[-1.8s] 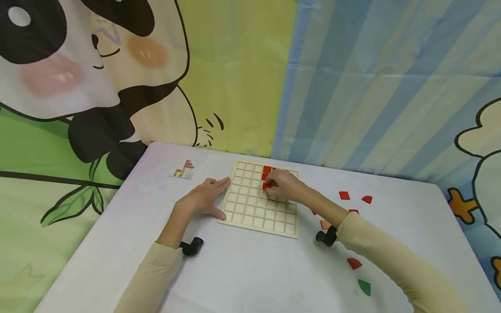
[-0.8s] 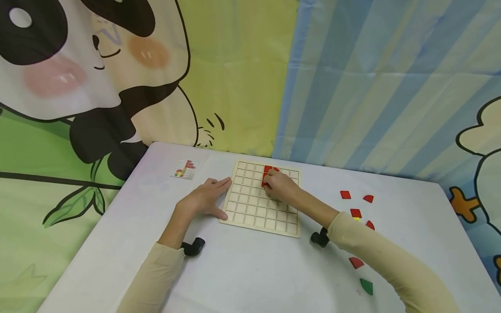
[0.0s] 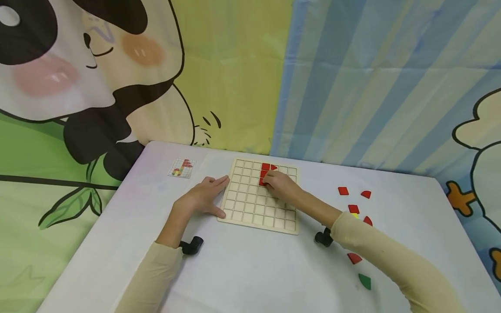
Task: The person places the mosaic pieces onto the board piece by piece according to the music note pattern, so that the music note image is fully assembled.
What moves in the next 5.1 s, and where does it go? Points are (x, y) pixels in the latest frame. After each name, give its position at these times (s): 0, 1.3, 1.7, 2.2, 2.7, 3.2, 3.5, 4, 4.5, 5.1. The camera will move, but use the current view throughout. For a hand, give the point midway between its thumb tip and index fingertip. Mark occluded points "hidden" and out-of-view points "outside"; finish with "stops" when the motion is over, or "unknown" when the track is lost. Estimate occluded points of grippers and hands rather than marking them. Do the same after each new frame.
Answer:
orange square tile: (325, 220) (325, 220) (325, 220) (326, 218) (289, 196) (262, 191) stops
right hand: (263, 186) (338, 224) (326, 223) (323, 223) (287, 198) (260, 191) (260, 191) (255, 197) (285, 196) (347, 222)

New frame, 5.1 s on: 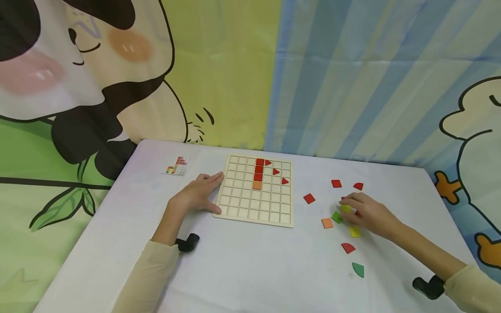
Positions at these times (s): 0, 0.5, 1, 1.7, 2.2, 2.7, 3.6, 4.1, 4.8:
light green square tile: (337, 217) (336, 216) (333, 213) (267, 200) (253, 197) stops
right hand: (340, 214) (337, 224) (334, 219) (266, 204) (253, 201) (252, 197) (253, 199) (308, 181) (323, 223)

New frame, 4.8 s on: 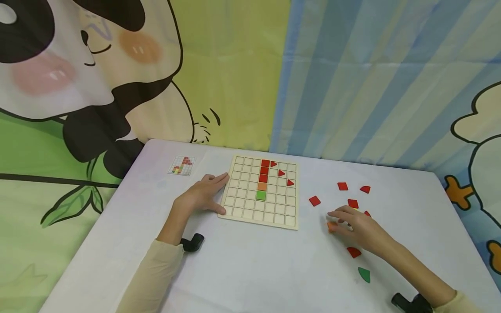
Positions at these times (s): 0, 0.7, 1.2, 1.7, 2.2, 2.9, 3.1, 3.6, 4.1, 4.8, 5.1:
orange square tile: (332, 227) (333, 222) (287, 205) (259, 206) stops
right hand: (328, 226) (328, 227) (287, 209) (257, 208) (259, 209) (263, 210) (279, 213) (351, 200) (363, 190) (362, 193) (365, 194)

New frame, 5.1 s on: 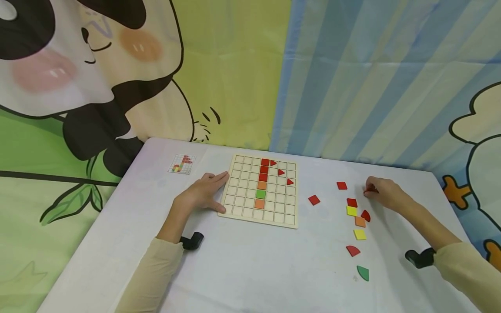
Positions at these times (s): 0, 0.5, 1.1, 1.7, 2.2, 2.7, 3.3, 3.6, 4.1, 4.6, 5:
red quarter-circle tile: (370, 188) (320, 193) (264, 214) (256, 213) stops
right hand: (364, 194) (317, 198) (262, 216) (255, 215) (256, 216) (255, 217) (303, 237) (328, 226) (347, 229) (349, 235) (354, 226)

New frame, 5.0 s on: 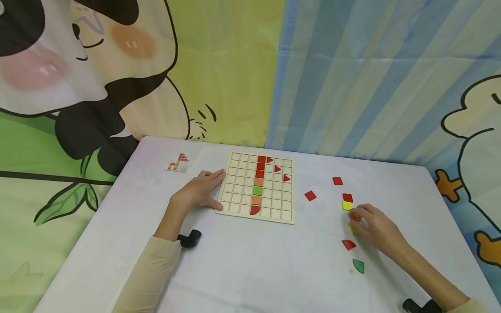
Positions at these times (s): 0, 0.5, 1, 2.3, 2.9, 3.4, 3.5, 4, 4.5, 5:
red square tile: (348, 197) (348, 198) (344, 207) (289, 167) (269, 167) stops
right hand: (349, 221) (349, 200) (351, 196) (290, 170) (269, 166) (268, 168) (268, 168) (277, 159) (326, 175) (336, 183)

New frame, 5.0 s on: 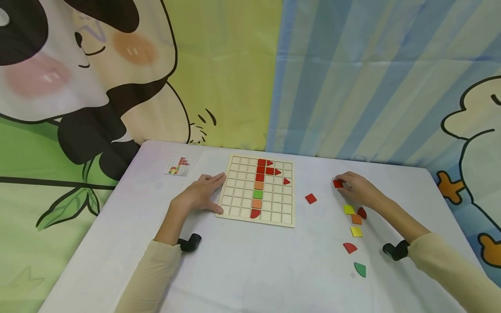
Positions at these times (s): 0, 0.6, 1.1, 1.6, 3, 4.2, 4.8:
red square tile: (338, 183) (341, 182) (307, 172) (269, 176) stops
red square tile: (311, 198) (311, 198) (311, 198) (311, 198) hidden (310, 198) (294, 181)
right hand: (336, 186) (337, 186) (304, 172) (267, 176) (275, 181) (309, 202) (294, 183)

